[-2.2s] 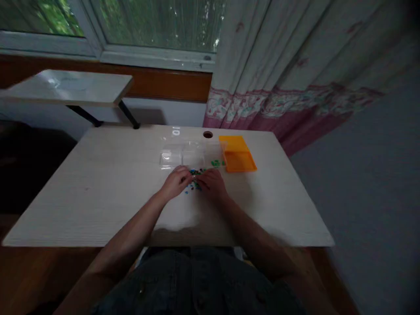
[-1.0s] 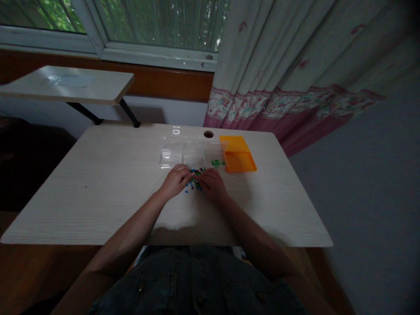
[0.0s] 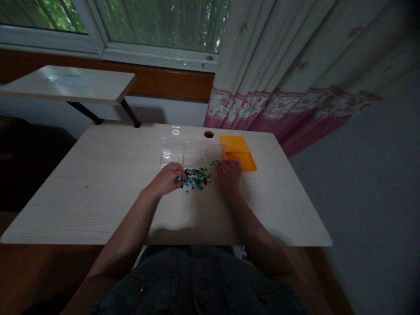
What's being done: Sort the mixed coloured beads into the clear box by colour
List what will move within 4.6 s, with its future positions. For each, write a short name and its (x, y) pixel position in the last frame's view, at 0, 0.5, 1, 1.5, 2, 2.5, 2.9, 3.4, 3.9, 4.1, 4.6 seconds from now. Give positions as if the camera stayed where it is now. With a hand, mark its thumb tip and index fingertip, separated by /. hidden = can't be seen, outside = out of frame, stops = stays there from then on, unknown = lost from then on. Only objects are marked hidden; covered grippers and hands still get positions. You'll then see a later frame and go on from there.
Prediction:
orange tweezers: (221, 170) (221, 170) (221, 171) (221, 171) (219, 171) (219, 171) (219, 171) (204, 181) (202, 183) (202, 183) (227, 168)
left hand: (184, 183)/(186, 181) (186, 182)/(187, 183) (183, 184)/(187, 183) (188, 183)/(188, 183) (189, 180)/(189, 181) (190, 183)/(189, 182) (191, 182)/(190, 182) (193, 179)/(190, 179) (193, 178)/(192, 180) (194, 179)/(192, 181) (185, 172)/(187, 173)
right hand: (218, 164)/(217, 163) (217, 165)/(215, 164) (217, 165)/(215, 164) (216, 165)/(215, 164) (215, 166)/(213, 165) (215, 166)/(213, 165) (214, 166)/(212, 166) (198, 180)/(195, 174) (197, 181)/(194, 179) (197, 180)/(194, 180) (223, 163)/(222, 162)

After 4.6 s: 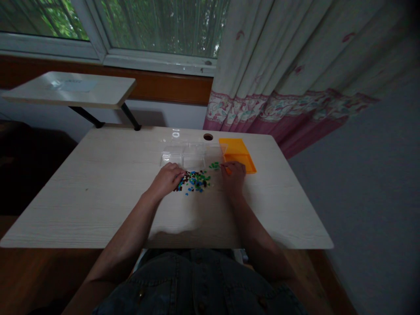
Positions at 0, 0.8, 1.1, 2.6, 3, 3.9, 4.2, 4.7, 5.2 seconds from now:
orange tweezers: (226, 170) (228, 171) (227, 171) (203, 185) (203, 185) (226, 171) stops
left hand: (185, 174)/(186, 175) (185, 182)/(186, 181) (187, 185)/(187, 183) (193, 178)/(191, 182) (194, 178)/(190, 184) (184, 169)/(186, 174) (186, 171)/(187, 175) (190, 181)/(191, 179) (189, 181)/(190, 180)
right hand: (222, 165)/(221, 164) (224, 164)/(223, 164) (224, 164)/(222, 164) (198, 182)/(194, 178) (196, 183)/(194, 181) (222, 165)/(221, 164) stops

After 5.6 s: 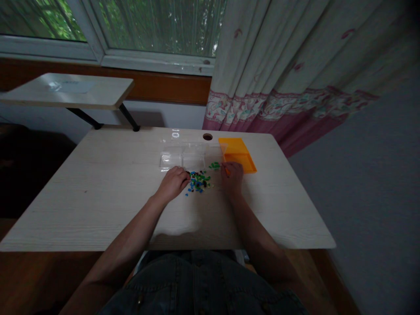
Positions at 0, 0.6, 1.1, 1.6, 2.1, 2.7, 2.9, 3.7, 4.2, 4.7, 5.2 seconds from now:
orange tweezers: (226, 171) (204, 184) (201, 185) (209, 180) (226, 170) (227, 170) (226, 170) (227, 170) (227, 170) (226, 170) (215, 177)
green bead: hidden (188, 175) (193, 179) (202, 174) hidden hidden hidden hidden hidden hidden hidden
right hand: (222, 165)/(220, 164) (198, 182)/(195, 177) (196, 183)/(194, 181) (203, 176)/(200, 175) (222, 165)/(221, 163) (222, 165)/(220, 164) (222, 165)/(220, 164) (222, 165)/(219, 165) (221, 165)/(219, 165) (221, 165)/(219, 165) (209, 172)/(206, 171)

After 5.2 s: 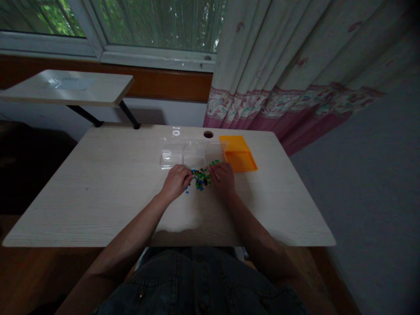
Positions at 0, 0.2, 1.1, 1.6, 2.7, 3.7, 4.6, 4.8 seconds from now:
orange tweezers: (215, 175) (204, 181) (222, 170) (231, 165) (231, 166) (231, 165) (224, 169) (218, 172)
green bead: (193, 176) (193, 174) (216, 164) hidden hidden hidden hidden hidden
left hand: (194, 176)/(191, 178) (193, 173)/(191, 176) (192, 172)/(190, 177) (192, 172)/(191, 177) (200, 191)/(200, 184) (193, 184)/(196, 183) (198, 184)/(195, 184) (197, 183)/(195, 184)
right hand: (210, 170)/(207, 168) (199, 179)/(195, 174) (216, 165)/(214, 165) (228, 161)/(226, 161) (227, 161)/(226, 161) (227, 161)/(225, 162) (220, 164)/(218, 165) (214, 167)/(212, 168)

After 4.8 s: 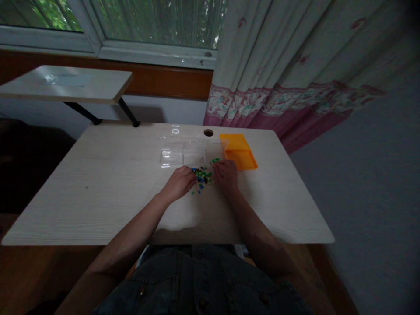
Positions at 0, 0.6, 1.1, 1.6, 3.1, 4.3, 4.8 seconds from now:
orange tweezers: (219, 171) (223, 168) (221, 170) (208, 179) (228, 165) (228, 165) (212, 175)
right hand: (214, 166)/(212, 166) (218, 163)/(216, 164) (216, 164)/(214, 165) (201, 177)/(197, 172) (225, 161)/(224, 159) (224, 161)/(222, 160) (207, 172)/(203, 169)

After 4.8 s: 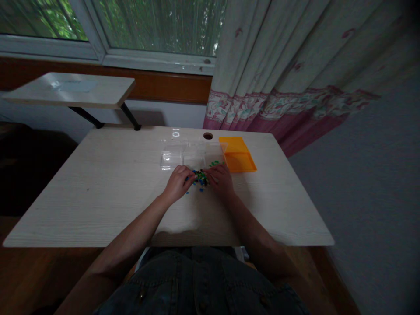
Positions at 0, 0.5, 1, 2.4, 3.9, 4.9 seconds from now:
orange tweezers: (211, 178) (204, 183) (220, 171) (223, 170) (218, 173) (225, 170)
green bead: (196, 176) (197, 177) (214, 164) hidden hidden hidden
right hand: (206, 174)/(203, 171) (198, 180)/(196, 179) (214, 166)/(212, 165) (220, 165)/(217, 164) (212, 168)/(211, 167) (222, 164)/(220, 161)

